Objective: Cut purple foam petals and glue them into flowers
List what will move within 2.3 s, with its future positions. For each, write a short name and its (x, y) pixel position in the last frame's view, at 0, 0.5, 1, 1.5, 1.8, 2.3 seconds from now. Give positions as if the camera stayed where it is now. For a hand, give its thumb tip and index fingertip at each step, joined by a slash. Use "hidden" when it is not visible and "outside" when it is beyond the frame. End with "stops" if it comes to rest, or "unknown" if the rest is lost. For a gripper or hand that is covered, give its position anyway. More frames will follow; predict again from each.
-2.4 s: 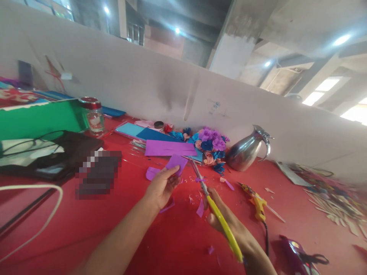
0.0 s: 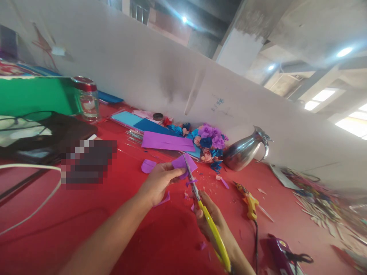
folded purple foam piece: (185, 165) (184, 165) (184, 166) (185, 168) (185, 169) (190, 175)
right hand: (195, 208)/(192, 199) (192, 209)/(190, 202) (192, 209)/(191, 206) (192, 207)/(193, 210) stops

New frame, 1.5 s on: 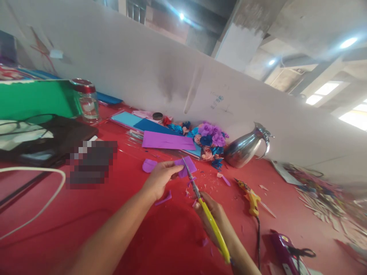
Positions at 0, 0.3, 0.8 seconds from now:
folded purple foam piece: (185, 167) (185, 168) (190, 174)
left hand: (185, 167)/(185, 169) (184, 169)/(183, 171) (190, 174)/(188, 176)

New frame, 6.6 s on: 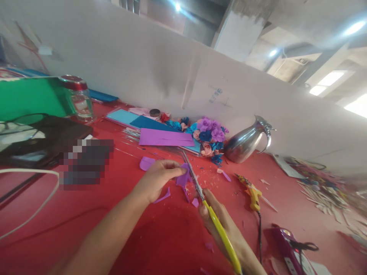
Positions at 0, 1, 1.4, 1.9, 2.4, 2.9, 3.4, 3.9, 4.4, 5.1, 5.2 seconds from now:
scissors with yellow and red handles: (208, 208) (209, 208) (208, 208) (209, 209) (209, 209) (224, 198) (225, 206) (229, 207) stops
folded purple foam piece: (182, 175) (180, 172) (180, 174) (178, 174) (175, 166) (178, 169) (167, 165) (162, 174) (167, 172) (169, 170) (170, 170)
left hand: (187, 171)/(186, 172) (184, 166)/(184, 165) (187, 170)/(186, 171) (185, 170)/(184, 171) (183, 170)/(183, 168) (182, 172)/(183, 169) (164, 164)/(168, 159) (162, 170)/(165, 171) (168, 167)/(169, 165) (163, 168)/(165, 168) (155, 159)/(159, 158)
right hand: (199, 207)/(195, 200) (198, 207)/(194, 205) (199, 211)/(195, 200) (198, 212)/(194, 205) (198, 213)/(198, 214) (218, 192)/(221, 191) (224, 192)/(225, 185) (179, 173)/(177, 173) (182, 170)/(181, 172) (179, 173)/(178, 174) (179, 173)/(178, 175)

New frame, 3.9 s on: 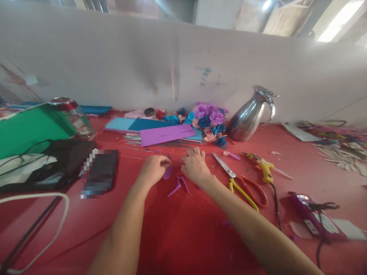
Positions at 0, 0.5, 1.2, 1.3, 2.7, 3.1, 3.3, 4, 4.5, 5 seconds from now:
folded purple foam piece: (169, 169) (173, 166) (174, 164) (175, 163) (175, 163) (175, 163) (175, 163) hidden hidden hidden
small purple foam piece: hidden hidden hidden hidden (223, 147) (223, 149) (221, 151) (204, 166) (203, 162) (203, 161)
left hand: (167, 166)/(171, 166) (172, 161)/(173, 159) (168, 164)/(170, 163) (158, 157)/(162, 155) (206, 183)/(212, 183) (217, 240)/(227, 247) (139, 258)/(171, 241) (201, 178)/(199, 172) (199, 164)/(200, 162) (198, 165)/(200, 162)
right hand: (184, 164)/(183, 165) (187, 161)/(187, 163) (185, 164)/(185, 166) (185, 164)/(185, 167) (224, 153)/(220, 152) (224, 153)/(221, 153) (220, 154)/(218, 155) (204, 172)/(205, 168) (203, 168)/(203, 166) (209, 167)/(208, 166)

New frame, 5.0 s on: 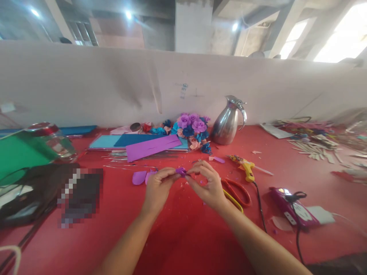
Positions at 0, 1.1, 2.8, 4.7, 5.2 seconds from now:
small purple foam piece: (181, 171) (183, 171) (164, 163) (162, 163) (161, 164)
left hand: (180, 175)/(182, 172) (183, 175)/(183, 173) (163, 166)/(162, 167) (162, 166)/(160, 164) (161, 164)/(159, 164)

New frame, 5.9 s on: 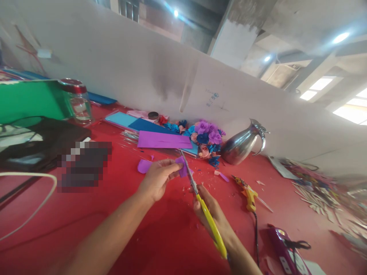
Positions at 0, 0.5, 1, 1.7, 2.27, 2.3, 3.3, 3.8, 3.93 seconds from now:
scissors with yellow and red handles: (201, 202) (203, 201) (205, 199) (221, 194) (226, 190) (226, 190) (208, 199) hidden hidden
small purple foam piece: (181, 167) (181, 166) (182, 167) (199, 182) (203, 184) (203, 185) (184, 162) stops
left hand: (184, 164)/(181, 167) (184, 164)/(182, 166) (184, 164)/(183, 166) (200, 184)/(196, 182) (194, 182)/(203, 184) (195, 183)/(204, 185) (184, 165)/(182, 163) (186, 166)/(184, 164) (186, 166)/(185, 164)

